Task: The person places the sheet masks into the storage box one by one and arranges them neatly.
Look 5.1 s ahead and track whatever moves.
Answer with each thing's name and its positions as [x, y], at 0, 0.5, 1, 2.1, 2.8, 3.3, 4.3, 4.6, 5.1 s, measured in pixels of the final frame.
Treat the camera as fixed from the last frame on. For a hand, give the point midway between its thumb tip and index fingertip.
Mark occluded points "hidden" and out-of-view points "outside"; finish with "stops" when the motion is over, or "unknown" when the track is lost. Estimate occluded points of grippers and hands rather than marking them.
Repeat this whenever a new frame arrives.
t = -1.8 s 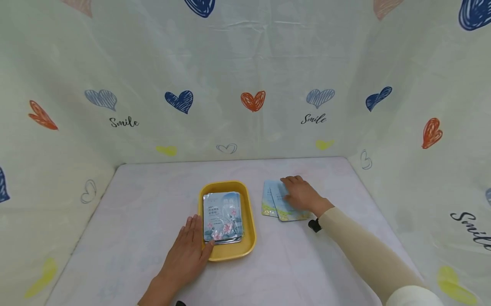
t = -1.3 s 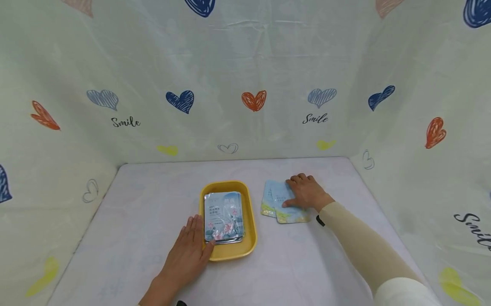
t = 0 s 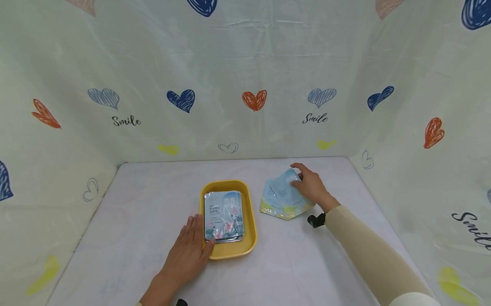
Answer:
light blue sheet mask packet: [290, 195] [284, 197] [284, 194] [261, 189] [244, 195] [232, 202] [223, 212] stops
right hand: [290, 175] [289, 186] [291, 184] [270, 177] [252, 183] [239, 188] [226, 199] [227, 199] [234, 196]

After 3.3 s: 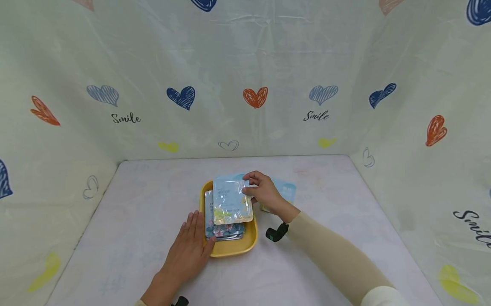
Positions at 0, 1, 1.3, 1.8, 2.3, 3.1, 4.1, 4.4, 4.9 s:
light blue sheet mask packet: [232, 200] [223, 210] stops
light blue sheet mask packet: [278, 196] [278, 196] [278, 196] [278, 196] [278, 196] [280, 198] [289, 204] stops
right hand: [239, 186] [227, 197] [227, 197] [234, 194] [251, 183] [277, 192] [290, 199] [290, 196] [287, 199]

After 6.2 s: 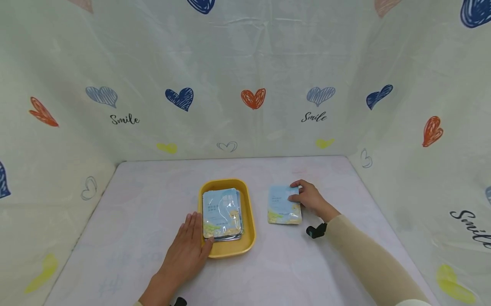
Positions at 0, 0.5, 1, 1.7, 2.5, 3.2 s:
light blue sheet mask packet: [285, 205] [281, 202] [278, 194] [249, 189] [225, 207] [220, 211]
right hand: [289, 194] [286, 191] [284, 182] [254, 175] [228, 192] [226, 195]

